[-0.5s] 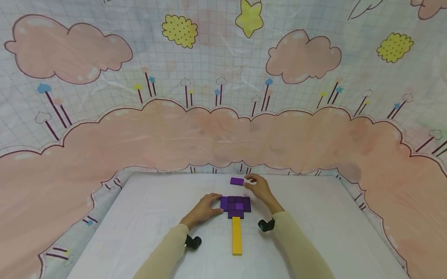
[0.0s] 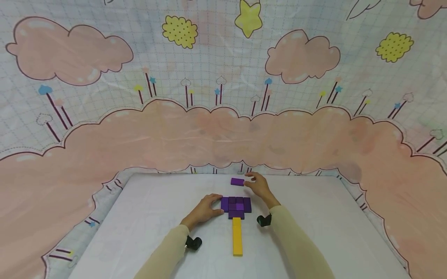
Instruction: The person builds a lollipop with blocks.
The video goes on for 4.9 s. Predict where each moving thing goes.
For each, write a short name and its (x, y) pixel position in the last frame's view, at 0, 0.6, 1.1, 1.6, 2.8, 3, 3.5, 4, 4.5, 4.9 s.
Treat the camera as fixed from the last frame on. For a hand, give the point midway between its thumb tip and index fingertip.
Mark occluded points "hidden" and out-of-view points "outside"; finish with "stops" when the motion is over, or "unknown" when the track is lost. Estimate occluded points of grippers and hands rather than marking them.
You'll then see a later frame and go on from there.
purple rectangular block: (237, 182) (237, 182) (238, 181) (238, 181) (240, 183) (239, 184) (236, 186) (236, 189) (237, 192) (236, 194)
right hand: (240, 179) (238, 181) (237, 181) (238, 182) (240, 183) (239, 184) (237, 186) (237, 189) stops

